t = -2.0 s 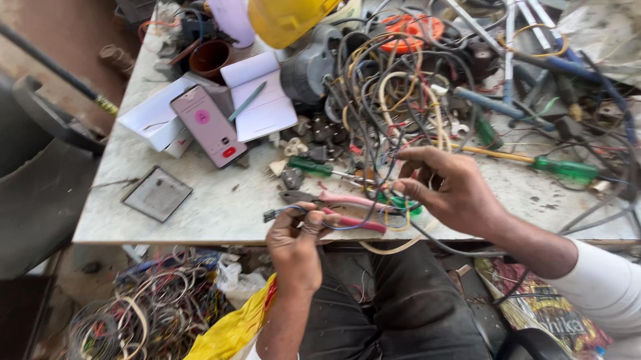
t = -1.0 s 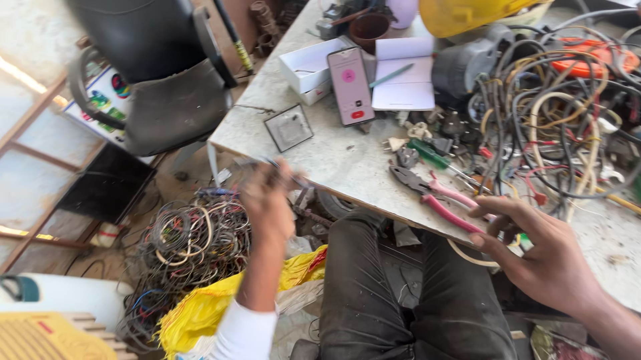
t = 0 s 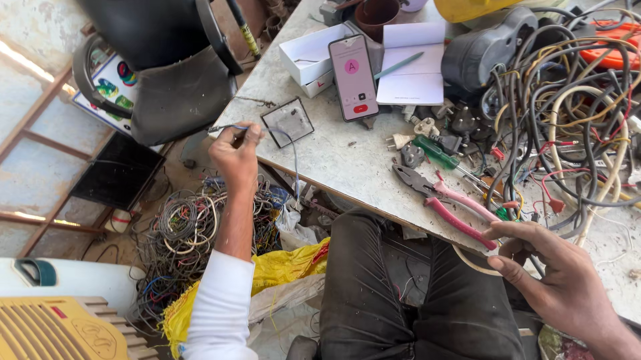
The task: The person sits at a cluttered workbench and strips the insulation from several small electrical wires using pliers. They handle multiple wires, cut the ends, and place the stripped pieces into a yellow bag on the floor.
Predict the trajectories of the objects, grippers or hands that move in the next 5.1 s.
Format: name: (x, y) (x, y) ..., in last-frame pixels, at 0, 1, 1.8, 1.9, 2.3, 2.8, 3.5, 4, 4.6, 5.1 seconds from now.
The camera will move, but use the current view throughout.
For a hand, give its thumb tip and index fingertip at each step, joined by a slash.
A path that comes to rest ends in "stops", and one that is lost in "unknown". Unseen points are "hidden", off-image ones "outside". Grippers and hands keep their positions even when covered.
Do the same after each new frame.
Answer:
small bundle of multicolored wires with orange connectors: hidden hidden hidden hidden hidden hidden (612, 198) (587, 201) (582, 205) (567, 243)
left hand: (257, 127)/(254, 125) (179, 199)/(144, 193) (374, 155)/(354, 141) (375, 153)/(353, 137) (394, 228)/(374, 202) (478, 279)/(474, 251) (602, 235)/(585, 187) (570, 184)/(562, 195) (556, 195)/(554, 190) (574, 241)/(587, 190)
right hand: (492, 264)/(491, 228) (484, 251)/(481, 225) (485, 253)/(481, 229) (484, 254)/(481, 229) (496, 245)/(499, 225) (595, 223)/(611, 204) outside outside outside outside/(638, 243)

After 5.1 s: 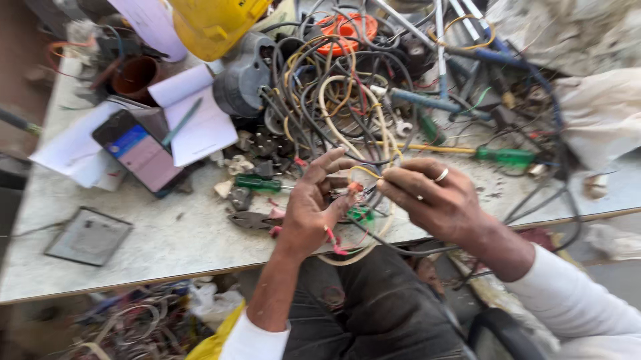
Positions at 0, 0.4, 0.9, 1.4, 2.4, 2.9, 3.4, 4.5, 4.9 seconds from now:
small bundle of multicolored wires with orange connectors: (351, 203) (352, 211) (310, 229) (278, 214) (237, 241) (109, 275) (78, 261) (140, 308) (156, 313)
left hand: (355, 197)/(346, 152) (352, 193)/(356, 175) (307, 218)/(304, 208) (265, 246)/(268, 230) (271, 235)/(283, 233) (121, 257)/(110, 258) (79, 250)/(63, 255) (155, 287)/(142, 291) (179, 310)/(179, 304)
right hand: (407, 194)/(381, 181) (392, 191)/(367, 180) (326, 232)/(321, 217) (320, 185)/(317, 178) (296, 217)/(285, 216) (304, 224)/(307, 182) (314, 221)/(316, 189) (242, 308)/(210, 315) (209, 281)/(203, 280)

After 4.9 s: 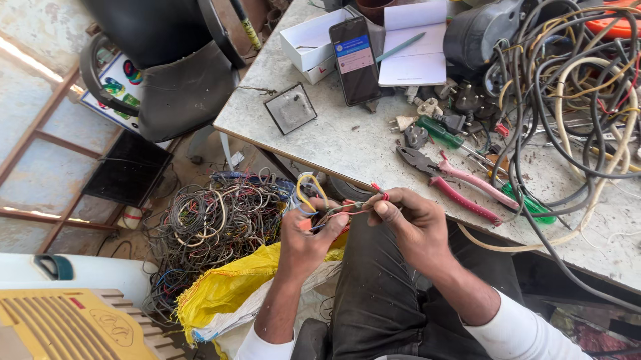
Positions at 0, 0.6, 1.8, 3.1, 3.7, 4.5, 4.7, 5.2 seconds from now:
small bundle of multicolored wires with orange connectors: (325, 207) (312, 206) (261, 144) (315, 204) (332, 209) (321, 202) (326, 205) (331, 202)
pink-handled pliers: (439, 172) (439, 172) (439, 172) (439, 172) (439, 172) (440, 173) (437, 170) (554, 123)
left hand: (343, 216)/(340, 212) (315, 218)/(307, 209) (282, 132)/(275, 140) (343, 198)/(334, 179) (364, 197)/(361, 192) (350, 192)/(351, 189) (354, 191)/(356, 189) (355, 190)/(357, 189)
right hand: (379, 207)/(371, 204) (385, 188)/(375, 188) (336, 176)/(335, 160) (355, 198)/(352, 196) (375, 186)/(372, 187) (448, 203)/(453, 162) (448, 195)/(458, 163) (515, 171)/(493, 155)

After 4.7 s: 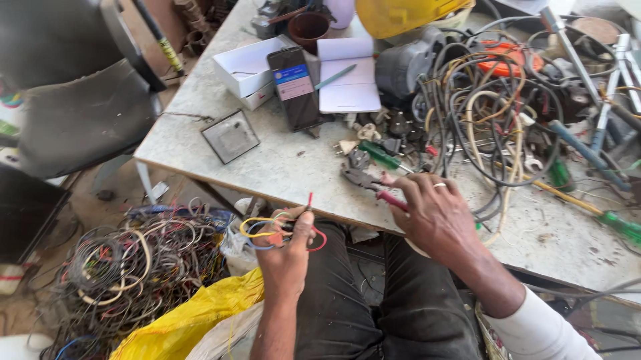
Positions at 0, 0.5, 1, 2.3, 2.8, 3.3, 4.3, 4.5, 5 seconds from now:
small bundle of multicolored wires with orange connectors: (280, 230) (285, 227) (291, 234) (302, 236) (301, 233) (273, 219) (282, 221) (293, 220) (327, 235)
pink-handled pliers: (382, 188) (475, 147) (356, 239) (361, 241) (354, 240) (389, 184) stops
left hand: (309, 213)/(310, 211) (309, 212)/(311, 210) (321, 226)/(323, 224) (335, 228)/(335, 224) (331, 223)/(332, 224) (288, 208)/(294, 207) (306, 207)/(306, 206) (313, 211)/(314, 211) (357, 235)/(357, 235)
right hand: (393, 210)/(399, 180) (450, 187)/(431, 174) (357, 269)/(351, 272) (357, 268)/(352, 271) (354, 262)/(352, 277) (390, 208)/(372, 219) (400, 209)/(412, 173) (395, 211)/(409, 172) (371, 251)/(371, 212)

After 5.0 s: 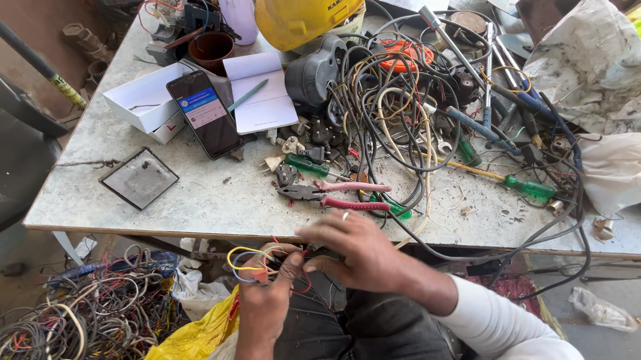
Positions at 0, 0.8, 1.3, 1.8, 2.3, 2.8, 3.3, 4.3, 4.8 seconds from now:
small bundle of multicolored wires with orange connectors: (264, 264) (249, 275) (257, 261) (266, 251) (257, 254) (258, 258) (259, 268) (270, 255) (133, 258)
left hand: (298, 254)/(298, 253) (250, 275)/(258, 276) (257, 263)/(262, 256) (273, 249)/(281, 232) (265, 244)/(272, 237) (295, 251)/(272, 264) (292, 254)/(275, 267) (296, 252)/(299, 256) (164, 229)/(159, 234)
right hand: (312, 268)/(302, 229) (310, 294)/(301, 243) (299, 246)/(298, 230) (316, 217)/(318, 208) (301, 266)/(304, 249) (302, 255)/(300, 247) (307, 248)/(312, 243) (314, 245)/(315, 237) (275, 263)/(277, 239)

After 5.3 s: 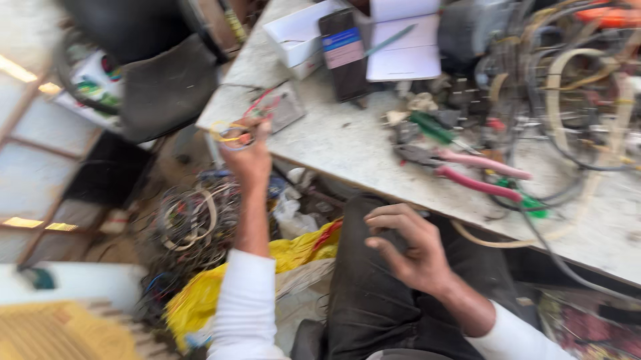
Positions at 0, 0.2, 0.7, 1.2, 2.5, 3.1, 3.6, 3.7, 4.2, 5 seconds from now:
small bundle of multicolored wires with orange connectors: (245, 126) (241, 126) (296, 191) (336, 233) (296, 190) (256, 133) (246, 128) (244, 129) (272, 162) (316, 196)
left hand: (266, 125)/(257, 126) (265, 123)/(254, 124) (327, 196)/(323, 192) (359, 241)/(353, 241) (313, 174)/(313, 170) (276, 125)/(269, 125) (268, 123)/(266, 121) (266, 122)/(265, 121) (295, 156)/(296, 155) (332, 192)/(336, 202)
right hand: (367, 243)/(372, 226) (369, 246)/(374, 229) (371, 243)/(382, 197) (377, 228)/(370, 222) (338, 169)/(338, 156) (352, 169)/(358, 147) (347, 175)/(355, 151) (348, 175)/(355, 152) (344, 170)/(344, 150) (382, 191)/(382, 184)

